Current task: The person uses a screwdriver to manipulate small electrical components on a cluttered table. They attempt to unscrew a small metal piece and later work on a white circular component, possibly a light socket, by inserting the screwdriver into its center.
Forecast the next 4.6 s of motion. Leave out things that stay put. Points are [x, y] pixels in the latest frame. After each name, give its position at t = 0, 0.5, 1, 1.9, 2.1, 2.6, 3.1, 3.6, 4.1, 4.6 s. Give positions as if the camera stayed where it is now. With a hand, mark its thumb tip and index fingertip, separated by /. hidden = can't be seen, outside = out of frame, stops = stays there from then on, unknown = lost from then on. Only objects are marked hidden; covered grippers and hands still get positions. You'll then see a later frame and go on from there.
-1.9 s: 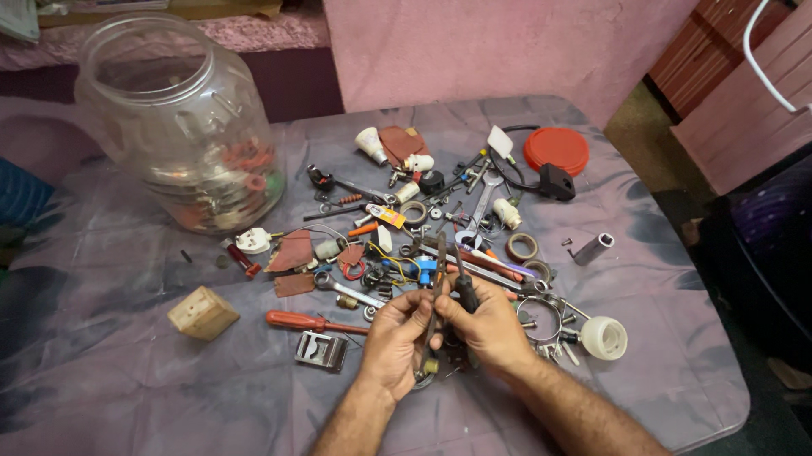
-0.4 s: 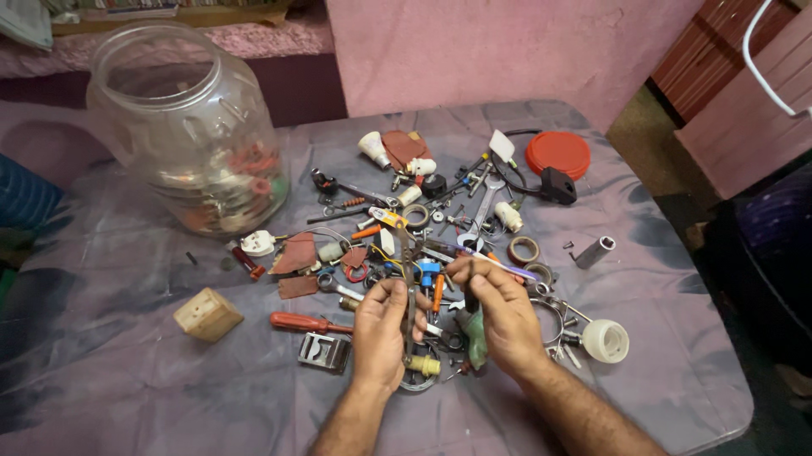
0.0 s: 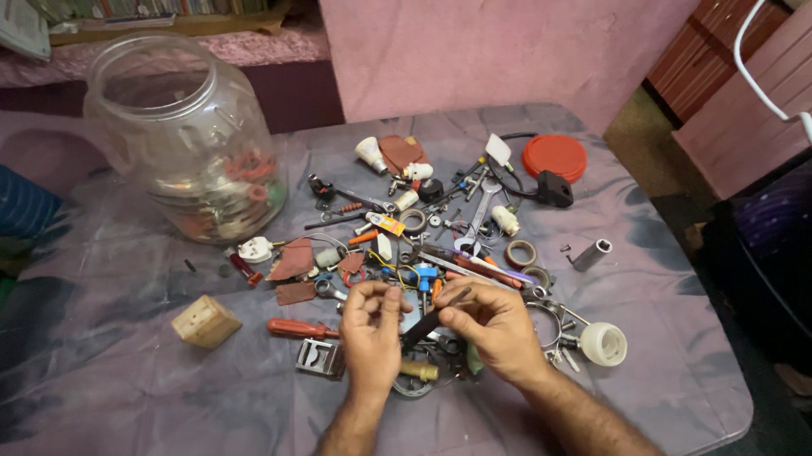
black-handled screwdriver: [433, 320] [430, 315] [421, 312] [424, 314] [424, 318] [427, 319] [425, 312] [420, 318] [430, 306] [459, 299]
flat hinged metal strip: [391, 286] [378, 283] [364, 269] [363, 269] [373, 272] [380, 278] [371, 269] [367, 277] [374, 282] [370, 292]
left hand: [395, 290]/[393, 290] [383, 291]/[379, 292] [369, 286]/[367, 287] [370, 286]/[367, 289] [377, 288]/[374, 290] [385, 288]/[386, 292] [376, 287]/[382, 292] [368, 287]/[377, 294] [370, 284]/[376, 285] [354, 279]/[374, 285]
right hand: [446, 315]/[441, 308] [454, 295]/[457, 298] [467, 298]/[458, 285] [466, 293]/[468, 290] [454, 307]/[455, 301] [449, 315]/[450, 300] [564, 324]/[593, 302] [502, 337]/[522, 321] [431, 311]/[420, 296] [458, 296]/[447, 289]

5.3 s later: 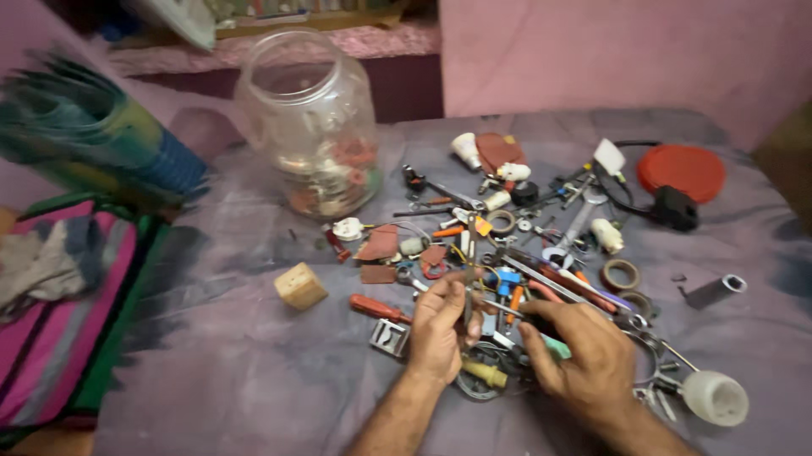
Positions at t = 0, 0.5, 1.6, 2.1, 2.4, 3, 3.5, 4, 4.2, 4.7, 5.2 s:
black-handled screwdriver: [533, 320] [526, 318] [531, 323] [528, 324] [534, 325] [517, 316] [525, 327] [528, 324] stops
flat hinged metal strip: [469, 281] [476, 285] [479, 289] [478, 293] [476, 288] [481, 294] [483, 297] [484, 295] [482, 294] [485, 291] [488, 289]
left hand: [455, 283]/[477, 277] [461, 288]/[469, 294] [474, 295]/[476, 296] [477, 296]/[478, 298] [472, 291]/[475, 292] [475, 290]/[479, 297] [478, 296]/[481, 298] [480, 296]/[482, 300] [480, 292]/[482, 300] stops
right hand: [523, 327]/[530, 308] [520, 327]/[530, 310] [527, 329]/[532, 311] [529, 324]/[521, 321] [527, 331]/[521, 303] [519, 329]/[510, 306] [522, 331]/[511, 317] [523, 328]/[515, 308] stops

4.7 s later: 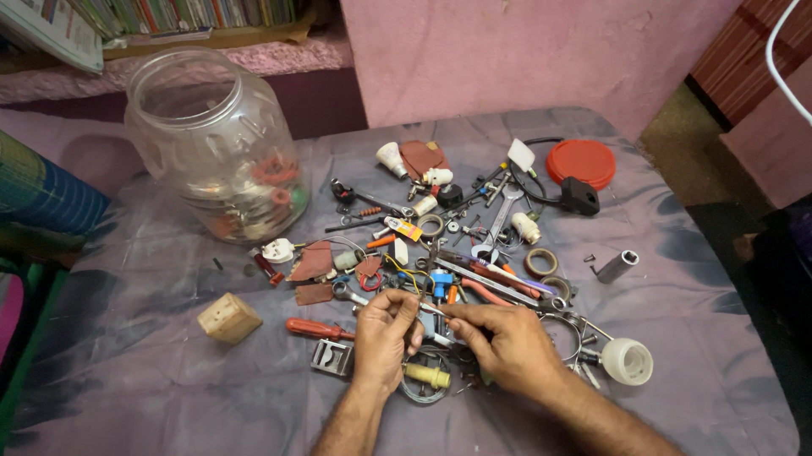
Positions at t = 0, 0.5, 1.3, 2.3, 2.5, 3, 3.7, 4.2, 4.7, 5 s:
black-handled screwdriver: [457, 319] [454, 317] [450, 319] [458, 326] [475, 303] [510, 286] [520, 279] [519, 279] [520, 277] [529, 264]
flat hinged metal strip: [416, 295] [419, 293] [421, 296] [415, 297] [411, 287] [461, 313] [466, 310] [465, 308] [462, 304] [467, 290]
left hand: [413, 297]/[416, 304] [408, 294]/[414, 301] [413, 299]/[419, 305] [415, 299]/[418, 304] [399, 289]/[407, 291] [453, 323]/[464, 312] [455, 322]/[469, 319] [453, 320]/[466, 314] [446, 315]/[463, 314] [435, 315]/[453, 302]
right hand: [454, 326]/[443, 306] [451, 326]/[442, 306] [453, 332]/[440, 308] [459, 318]/[444, 328] [463, 307]/[455, 296] [474, 293]/[489, 273] [491, 281]/[499, 270] [490, 282]/[496, 272] [493, 277]/[495, 268] [512, 262]/[505, 259]

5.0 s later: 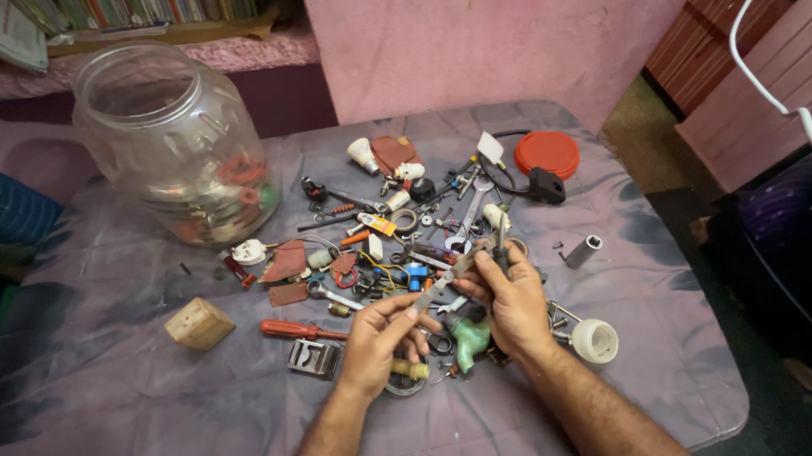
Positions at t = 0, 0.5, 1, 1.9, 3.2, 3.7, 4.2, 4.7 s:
black-handled screwdriver: [500, 255] [503, 250] [499, 254] [457, 305] [441, 299] [440, 306] [442, 307] [434, 304]
flat hinged metal strip: [441, 284] [441, 266] [432, 265] [394, 300] [393, 279] [390, 278] [390, 284] [391, 287]
left hand: [411, 309]/[428, 296] [396, 310]/[410, 277] [388, 293]/[388, 273] [337, 285]/[347, 287] [386, 293]/[403, 274] [379, 289]/[397, 280] [382, 291]/[389, 295] [385, 292]/[394, 290]
right hand: [484, 254]/[477, 251] [489, 250]/[478, 253] [491, 249]/[478, 259] [468, 278]/[431, 298] [434, 310]/[435, 284] [432, 314]/[430, 290] [433, 316]/[432, 293] [431, 318]/[420, 294]

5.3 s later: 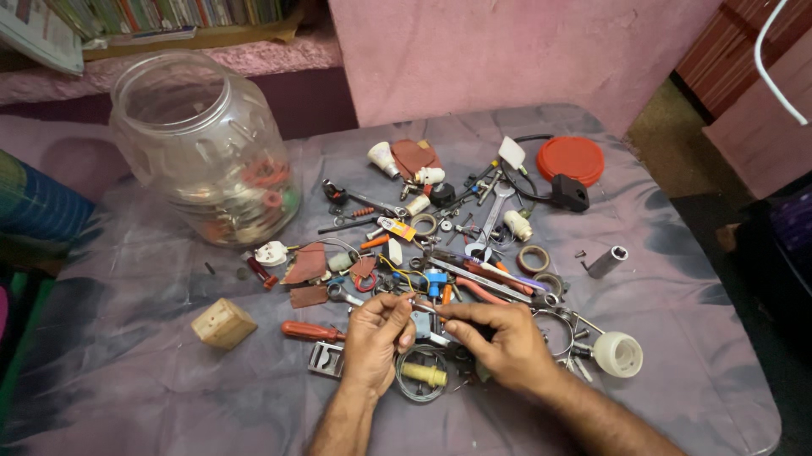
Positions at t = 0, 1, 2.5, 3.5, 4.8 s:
black-handled screwdriver: [459, 322] [455, 311] [495, 304] [469, 296] [462, 310]
flat hinged metal strip: [410, 298] [419, 282] [461, 310] [414, 284] [411, 305]
left hand: [404, 301]/[412, 302] [410, 297]/[418, 291] [448, 318]/[461, 331] [393, 289]/[423, 287] [444, 324]/[436, 315]
right hand: [451, 328]/[443, 309] [469, 306]/[469, 287] [469, 300]/[472, 306] [504, 285]/[478, 282] [478, 299]/[472, 298]

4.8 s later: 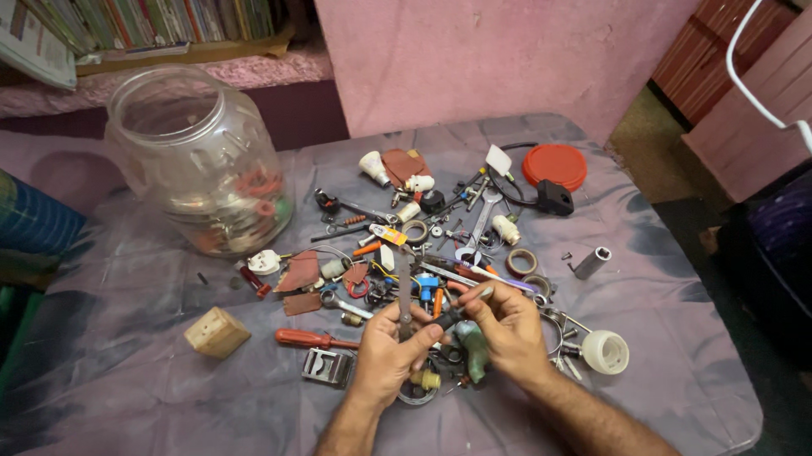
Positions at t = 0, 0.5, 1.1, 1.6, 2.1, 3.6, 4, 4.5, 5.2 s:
black-handled screwdriver: [454, 314] [446, 314] [451, 401] [457, 372] [448, 348] [457, 329] [474, 304] [487, 311] [482, 340]
flat hinged metal strip: [405, 310] [400, 308] [438, 382] [421, 356] [423, 332] [424, 309] [418, 309] [444, 326] [416, 325]
left hand: [437, 328]/[429, 320] [436, 327]/[427, 317] [472, 400]/[442, 404] [458, 382]/[453, 363] [454, 363]/[448, 350] [432, 320]/[449, 329] [421, 322]/[418, 288] [443, 348]/[446, 326] [413, 333]/[425, 315]
right hand: [470, 303]/[464, 302] [466, 302]/[467, 302] [638, 270]/[609, 281] [506, 365]/[481, 345] [493, 347]/[468, 329] [479, 304]/[459, 308] [483, 299]/[461, 295] [460, 315]/[458, 296] [469, 349]/[470, 324]

